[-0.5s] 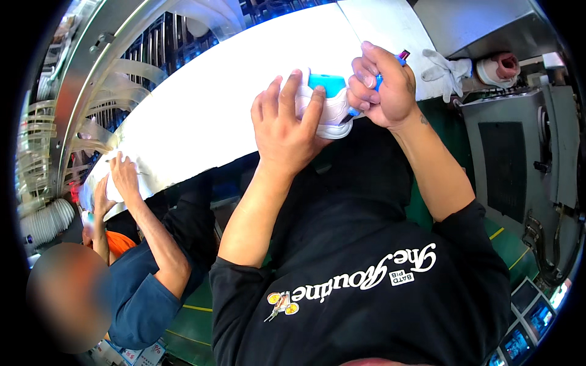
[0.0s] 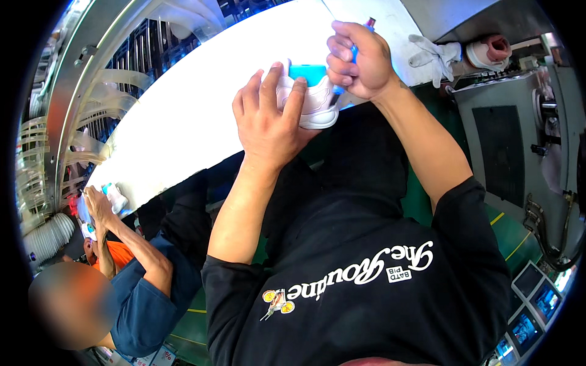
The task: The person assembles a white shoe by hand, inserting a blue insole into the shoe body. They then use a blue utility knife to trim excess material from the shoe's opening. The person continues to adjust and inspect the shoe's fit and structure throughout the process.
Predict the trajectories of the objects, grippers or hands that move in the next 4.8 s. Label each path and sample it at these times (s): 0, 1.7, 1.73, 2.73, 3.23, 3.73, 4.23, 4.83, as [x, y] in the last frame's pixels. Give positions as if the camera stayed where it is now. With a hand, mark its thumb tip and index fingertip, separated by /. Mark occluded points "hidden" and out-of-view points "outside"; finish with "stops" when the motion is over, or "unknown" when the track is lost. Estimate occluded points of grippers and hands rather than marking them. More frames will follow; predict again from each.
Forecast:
white shoe with turquoise last: [305, 94] [238, 138] [237, 136] [301, 113] [310, 96] [295, 101] [296, 96] [267, 120]
left hand: [314, 117]/[305, 78] [274, 181]/[213, 119] [275, 182]/[213, 118] [312, 133]/[291, 107] [309, 128]/[294, 77] [287, 129]/[255, 91] [294, 126]/[264, 63] [260, 161]/[246, 75]
right hand: [341, 22]/[354, 47] [264, 178]/[212, 93] [260, 176]/[211, 95] [302, 154]/[305, 74] [304, 124]/[320, 62] [305, 121]/[320, 63] [307, 115]/[305, 56] [284, 162]/[256, 69]

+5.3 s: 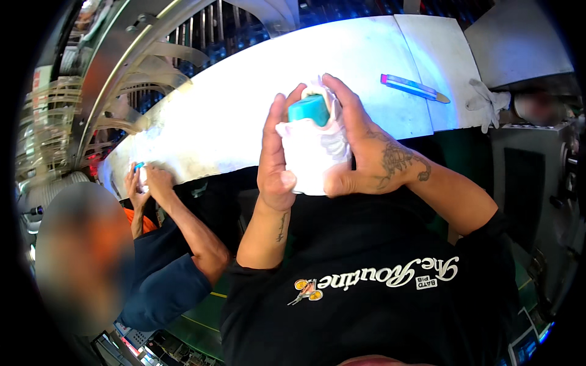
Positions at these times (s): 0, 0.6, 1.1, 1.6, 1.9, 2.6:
white shoe with turquoise last: [313, 139] [277, 155] [280, 153] [279, 125] [294, 94] [291, 95]
left hand: [292, 177]/[281, 94] [290, 183]/[257, 148] [289, 172]/[254, 148] [251, 142]/[231, 128] [277, 105]/[261, 103] [267, 103]/[261, 108]
right hand: [322, 195]/[323, 86] [294, 190]/[301, 108] [311, 177]/[303, 113] [365, 106]/[377, 62] [406, 82]/[415, 70] [392, 111]/[406, 88]

